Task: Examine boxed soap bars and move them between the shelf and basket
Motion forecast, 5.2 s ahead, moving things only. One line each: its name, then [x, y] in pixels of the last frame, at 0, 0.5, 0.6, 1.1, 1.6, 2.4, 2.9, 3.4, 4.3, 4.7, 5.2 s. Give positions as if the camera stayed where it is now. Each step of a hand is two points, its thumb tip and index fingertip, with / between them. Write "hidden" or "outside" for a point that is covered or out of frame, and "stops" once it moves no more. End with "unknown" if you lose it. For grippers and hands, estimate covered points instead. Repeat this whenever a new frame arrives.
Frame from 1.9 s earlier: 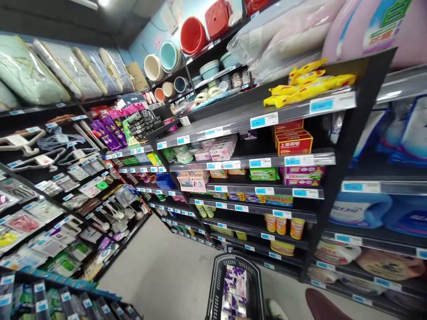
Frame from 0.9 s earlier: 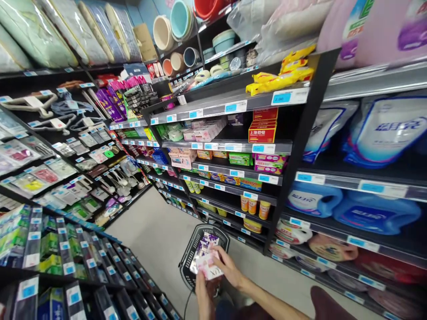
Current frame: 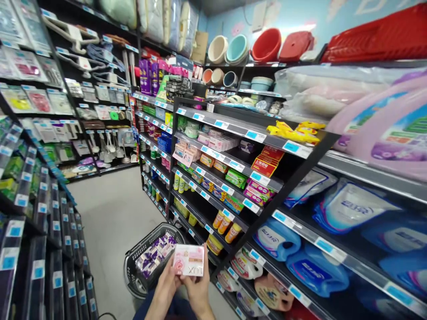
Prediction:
pink and white LUX soap box: [189, 260] [186, 258] [189, 262] [192, 262] [192, 262] [189, 264] [185, 276] [193, 271] [194, 271] [186, 264] [185, 261]
left hand: [172, 264]/[178, 250] [170, 269]/[173, 251] [174, 271]/[174, 253] [176, 269]/[175, 248] [174, 268]/[173, 247] [179, 273]/[173, 255] [190, 281]/[181, 264] [180, 267]/[186, 257] [181, 266]/[188, 258] [173, 262]/[179, 255] [183, 268]/[182, 254]
right hand: [184, 272]/[204, 244] [189, 272]/[200, 251] [192, 272]/[202, 252] [198, 276]/[209, 258] [201, 278]/[211, 259] [203, 275]/[205, 264] [203, 278]/[197, 269] [208, 273]/[209, 264] [210, 273]/[207, 265] [192, 278]/[199, 256] [189, 284]/[197, 251]

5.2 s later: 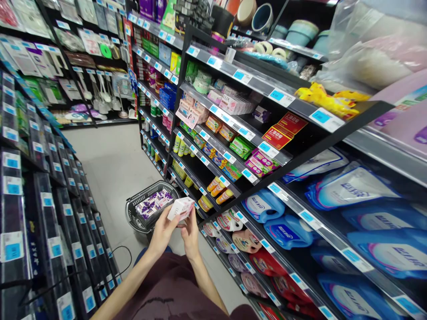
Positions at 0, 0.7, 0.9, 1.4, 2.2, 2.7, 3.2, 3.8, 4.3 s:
pink and white LUX soap box: [181, 210] [192, 218] [192, 218] [190, 218] [183, 219] [183, 216] [186, 215] [183, 213] [179, 211]
left hand: [179, 214]/[178, 204] [187, 228]/[183, 203] [186, 229]/[182, 205] [186, 227]/[182, 206] [180, 226]/[184, 208] [183, 227]/[178, 205] [183, 226]/[178, 202] [180, 222]/[175, 201] [181, 223]/[169, 198]
right hand: [183, 227]/[192, 205] [204, 218]/[180, 213] [203, 218]/[180, 216] [201, 216]/[182, 215] [192, 223]/[181, 214] [195, 213]/[186, 208] [199, 216]/[189, 210] [197, 215]/[192, 208] [188, 220]/[190, 212]

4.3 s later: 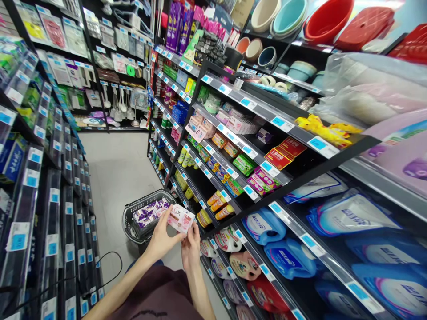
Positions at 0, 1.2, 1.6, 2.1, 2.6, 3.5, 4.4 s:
pink and white LUX soap box: [181, 219] [180, 222] [180, 221] [180, 220] [182, 222] [183, 230] [180, 230]
left hand: [182, 231]/[173, 205] [181, 232]/[172, 208] [181, 231]/[172, 207] [180, 231]/[173, 208] [181, 232]/[177, 208] [187, 240]/[183, 214] [187, 235]/[181, 213]
right hand: [189, 229]/[191, 221] [186, 233]/[188, 225] [186, 232]/[187, 224] [186, 231]/[186, 225] [183, 234]/[187, 223] [195, 228]/[186, 224] [187, 229]/[178, 227]

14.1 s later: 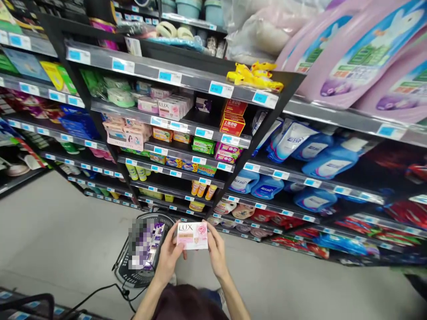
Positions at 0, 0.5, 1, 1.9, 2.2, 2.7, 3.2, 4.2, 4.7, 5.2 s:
pink and white LUX soap box: [192, 236] [193, 246] [187, 254] [188, 257] [184, 254] [184, 254] [183, 253] [197, 256] [195, 257] [194, 254]
left hand: [181, 241]/[177, 222] [186, 262]/[179, 233] [174, 271]/[173, 238] [181, 251]/[192, 246] [173, 248]/[186, 242] [174, 248]/[185, 245] [172, 248]/[183, 244] [193, 268]/[183, 245] [189, 265]/[182, 243] [193, 264]/[181, 241]
right hand: [208, 234]/[203, 222] [206, 247]/[203, 229] [189, 276]/[196, 240] [187, 267]/[188, 242] [187, 266]/[191, 240] [187, 268]/[191, 242] [185, 269]/[194, 238] [211, 243]/[197, 244] [208, 243]/[196, 245] [204, 244]/[202, 240]

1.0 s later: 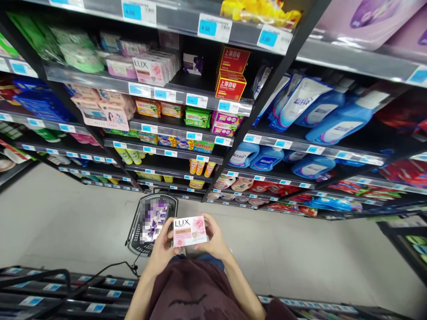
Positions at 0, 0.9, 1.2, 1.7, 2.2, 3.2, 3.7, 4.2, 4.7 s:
pink and white LUX soap box: [189, 231] [192, 233] [188, 231] [187, 231] [186, 230] [200, 231] [199, 232] [197, 230] [203, 229]
left hand: [178, 248]/[175, 218] [183, 229]/[194, 223] [176, 226]/[189, 220] [177, 226]/[188, 222] [174, 227]/[186, 221] [197, 241]/[184, 223] [194, 240]/[184, 221] [197, 238]/[183, 219] [200, 241]/[186, 220]
right hand: [194, 251]/[198, 217] [191, 242]/[189, 220] [191, 241]/[193, 218] [191, 243]/[192, 219] [189, 244]/[195, 216] [213, 218]/[199, 220] [211, 218]/[198, 221] [207, 220]/[204, 216] [214, 216]/[209, 217]

